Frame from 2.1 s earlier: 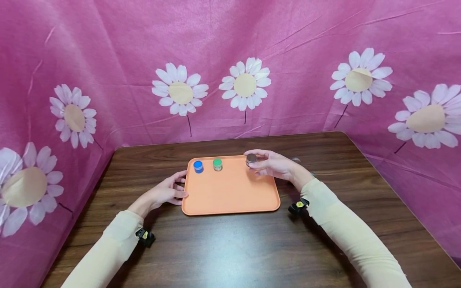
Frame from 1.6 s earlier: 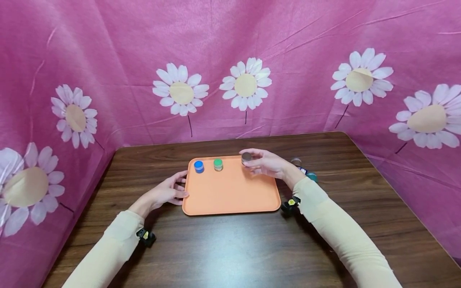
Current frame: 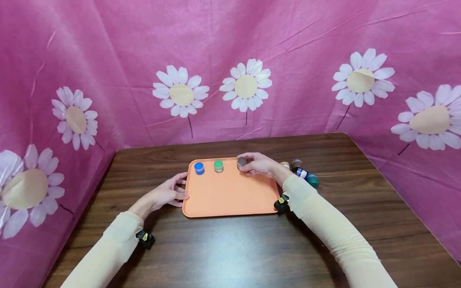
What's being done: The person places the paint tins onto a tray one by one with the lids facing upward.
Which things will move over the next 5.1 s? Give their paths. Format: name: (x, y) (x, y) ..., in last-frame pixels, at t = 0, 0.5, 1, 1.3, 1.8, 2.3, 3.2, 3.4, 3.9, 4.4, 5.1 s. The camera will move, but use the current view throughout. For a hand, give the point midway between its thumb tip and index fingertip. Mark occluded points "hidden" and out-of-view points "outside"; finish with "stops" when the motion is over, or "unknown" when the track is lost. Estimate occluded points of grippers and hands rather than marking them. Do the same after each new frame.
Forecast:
right hand: (243, 164) (242, 164) (242, 164) (243, 164) (245, 163) (252, 162) (296, 150) (299, 155) (299, 163) stops

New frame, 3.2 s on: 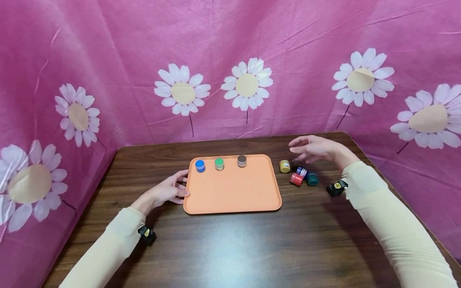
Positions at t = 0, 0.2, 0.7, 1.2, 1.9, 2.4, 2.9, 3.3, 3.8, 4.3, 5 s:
brown-lidded paint tin: (297, 164) (297, 164) (297, 164) (296, 162) (296, 162) (296, 161) (296, 160) (292, 151) (277, 146) (266, 150) (261, 155)
right hand: (297, 149) (300, 153) (300, 162) (299, 163) (299, 162) (299, 161) (299, 158) (295, 147) (280, 147) (268, 151) (263, 157)

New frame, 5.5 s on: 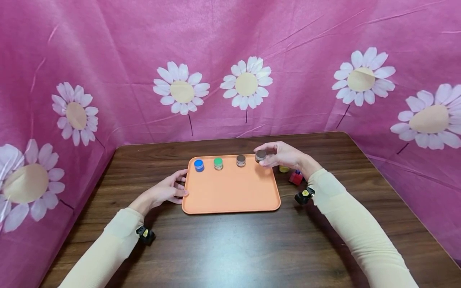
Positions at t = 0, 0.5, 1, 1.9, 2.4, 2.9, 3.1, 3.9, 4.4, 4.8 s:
right hand: (263, 159) (262, 155) (264, 160) (264, 161) (264, 161) (263, 161) (263, 161) (263, 162) (265, 158) (276, 152)

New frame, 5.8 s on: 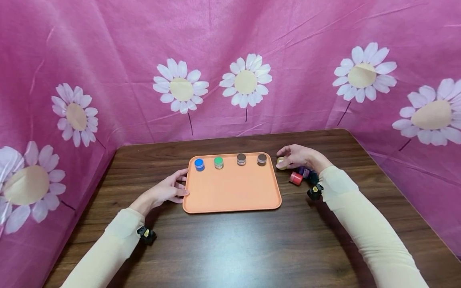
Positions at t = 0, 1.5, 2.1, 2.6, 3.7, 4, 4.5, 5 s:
yellow paint tin: (281, 162) (281, 159) (281, 159) (280, 155) (229, 169) (222, 171) (212, 176) (203, 182)
right hand: (283, 162) (282, 165) (282, 164) (282, 159) (228, 172) (221, 176) (210, 182) (203, 185)

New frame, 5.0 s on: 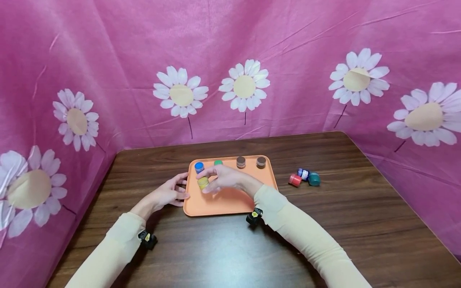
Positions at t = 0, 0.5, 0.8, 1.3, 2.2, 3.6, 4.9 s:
yellow paint tin: (203, 184) (203, 188) (200, 190) (199, 191) (199, 193) stops
right hand: (204, 187) (202, 193) (199, 194) (200, 195) (200, 194) (202, 193) (296, 166)

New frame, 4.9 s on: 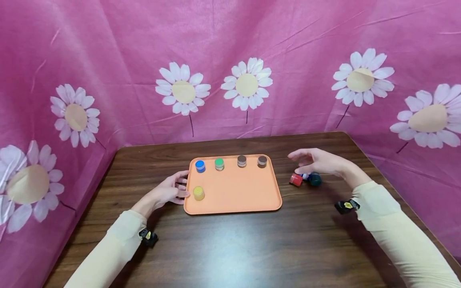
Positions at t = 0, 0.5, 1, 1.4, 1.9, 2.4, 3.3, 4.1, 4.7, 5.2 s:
dark blue paint tin with white label: (305, 175) (305, 175) (305, 172) (304, 172) (304, 172) (305, 172) (301, 162) (275, 164) (245, 176) (236, 179)
right hand: (298, 165) (306, 175) (306, 176) (305, 176) (305, 176) (306, 175) (303, 163) (276, 163) (245, 182) (236, 183)

